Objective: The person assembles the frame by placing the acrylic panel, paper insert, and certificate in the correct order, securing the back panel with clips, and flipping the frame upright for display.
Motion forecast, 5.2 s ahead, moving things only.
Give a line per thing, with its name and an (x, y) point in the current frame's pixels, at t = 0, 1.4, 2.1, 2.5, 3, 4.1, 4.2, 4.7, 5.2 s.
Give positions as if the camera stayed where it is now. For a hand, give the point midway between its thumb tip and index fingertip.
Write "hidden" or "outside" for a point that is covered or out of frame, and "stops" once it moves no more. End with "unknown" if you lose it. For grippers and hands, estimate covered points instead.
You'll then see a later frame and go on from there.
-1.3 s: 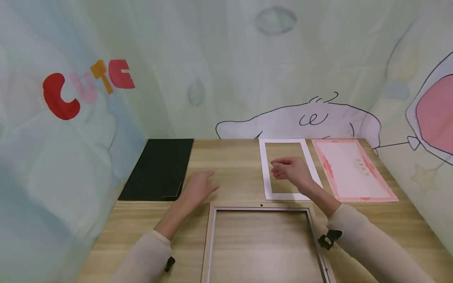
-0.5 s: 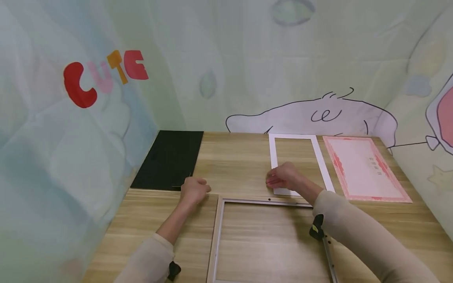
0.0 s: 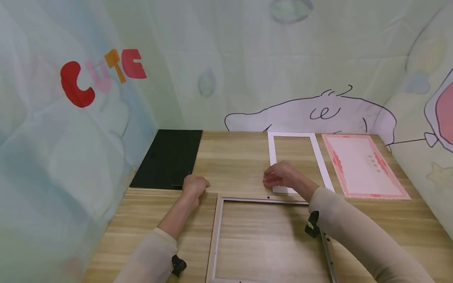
clear acrylic panel: (232, 160) (232, 160) (232, 160) (232, 157) (233, 152) (256, 153) (260, 161) (270, 186) (273, 205)
left hand: (201, 184) (233, 187) (235, 185) (235, 181) (230, 167) (204, 142) (205, 146) (215, 170) (218, 182)
right hand: (255, 174) (255, 172) (251, 173) (250, 168) (252, 158) (293, 152) (296, 157) (308, 176) (312, 190)

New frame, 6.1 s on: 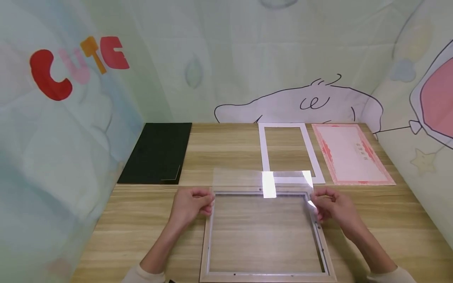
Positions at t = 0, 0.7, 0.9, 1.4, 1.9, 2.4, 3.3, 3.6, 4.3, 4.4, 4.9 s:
clear acrylic panel: (263, 215) (263, 224) (264, 224) (265, 226) (264, 229) stops
left hand: (206, 195) (203, 206) (204, 207) (203, 208) (204, 213) (204, 216) stops
right hand: (301, 197) (299, 207) (300, 208) (301, 209) (301, 216) stops

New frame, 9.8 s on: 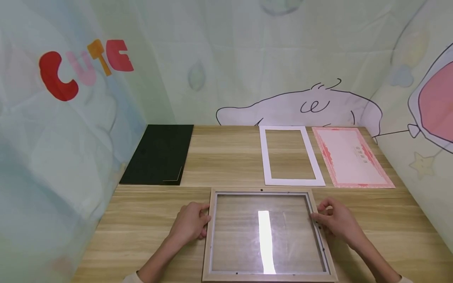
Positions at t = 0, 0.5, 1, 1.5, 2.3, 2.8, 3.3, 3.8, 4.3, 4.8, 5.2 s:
white paper mat insert: (290, 154) (290, 154) (290, 154) (288, 154) (291, 151) (303, 154) (282, 204) (272, 220) (269, 225) stops
right hand: (304, 213) (304, 211) (317, 186) (308, 171) (310, 160) (325, 153) (300, 173) (283, 182) (275, 185) (277, 189) (276, 190)

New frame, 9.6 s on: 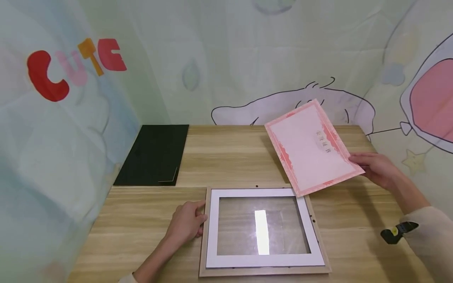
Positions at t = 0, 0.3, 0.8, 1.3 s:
pink-bordered certificate: (310, 147) (304, 150) (291, 158) (281, 172)
right hand: (339, 156) (332, 158) (326, 162) (319, 175)

